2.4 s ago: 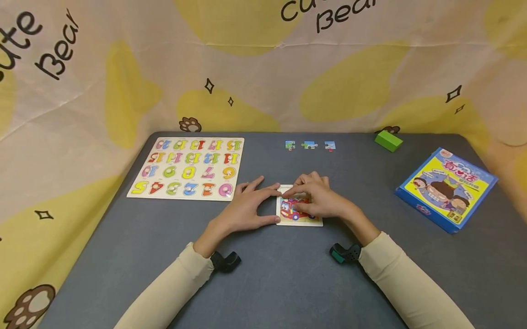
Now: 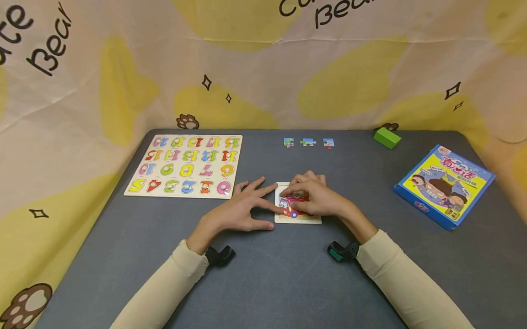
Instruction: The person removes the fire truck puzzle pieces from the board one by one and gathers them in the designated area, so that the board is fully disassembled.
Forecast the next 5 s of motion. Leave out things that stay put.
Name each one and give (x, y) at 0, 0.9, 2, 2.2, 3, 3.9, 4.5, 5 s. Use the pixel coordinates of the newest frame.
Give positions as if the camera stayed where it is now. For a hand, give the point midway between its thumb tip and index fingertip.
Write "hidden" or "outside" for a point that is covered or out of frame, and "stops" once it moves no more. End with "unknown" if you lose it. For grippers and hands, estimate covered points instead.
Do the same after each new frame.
red jigsaw piece with truck windshield: (285, 203) (285, 202) (295, 168) (292, 163) (290, 161) (289, 157) stops
right hand: (283, 202) (281, 203) (292, 168) (289, 164) (291, 161) (290, 155) (290, 155) (298, 169)

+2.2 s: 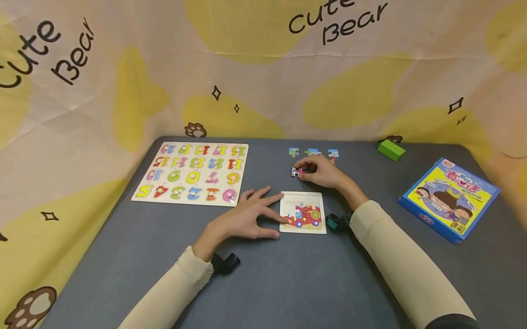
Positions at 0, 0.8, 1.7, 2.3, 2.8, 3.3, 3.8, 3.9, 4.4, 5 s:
right hand: (294, 173) (296, 169) (295, 163) (295, 163) (303, 177) (301, 206) stops

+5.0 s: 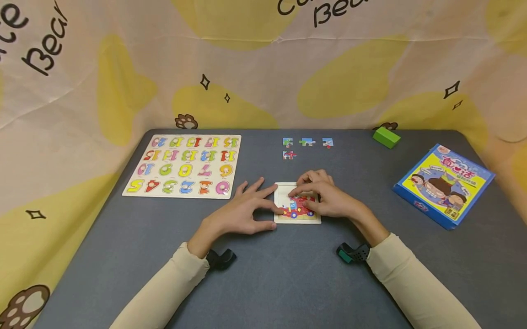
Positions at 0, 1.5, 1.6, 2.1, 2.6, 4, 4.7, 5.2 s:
red jigsaw piece with blue truck window: (297, 203) (297, 202) (297, 202) (297, 201) (300, 194) (307, 162) (307, 158) (307, 157)
right hand: (294, 201) (292, 202) (292, 202) (293, 202) (297, 194) (309, 162) (309, 156) (308, 155)

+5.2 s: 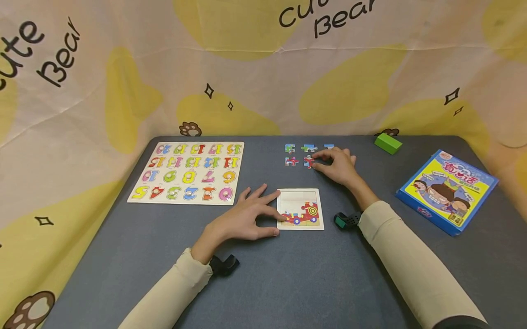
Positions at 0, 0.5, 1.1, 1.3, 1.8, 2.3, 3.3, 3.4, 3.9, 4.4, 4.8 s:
right hand: (310, 161) (312, 161) (312, 190) (308, 201) stops

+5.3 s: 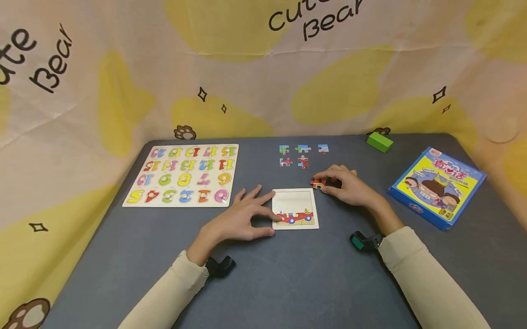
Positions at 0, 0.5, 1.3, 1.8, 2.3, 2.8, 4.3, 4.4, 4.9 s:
red jigsaw piece with yellow hose reel: (317, 184) (322, 170) (324, 162) stops
right hand: (314, 184) (322, 168) (326, 161) (325, 163) (299, 191) (284, 213) stops

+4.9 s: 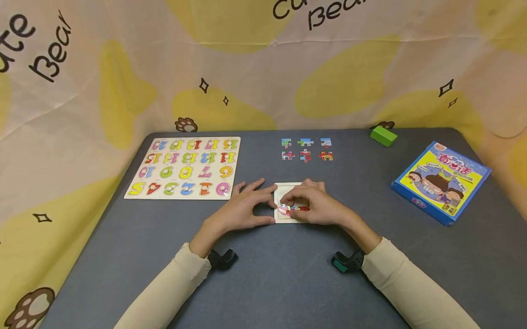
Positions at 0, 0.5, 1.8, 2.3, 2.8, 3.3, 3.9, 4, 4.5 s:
jigsaw piece with red truck bumper: (285, 210) (285, 210) (294, 199) (295, 192) (291, 175) (290, 173) stops
right hand: (283, 210) (284, 213) (292, 203) (294, 194) (289, 177) (288, 173) stops

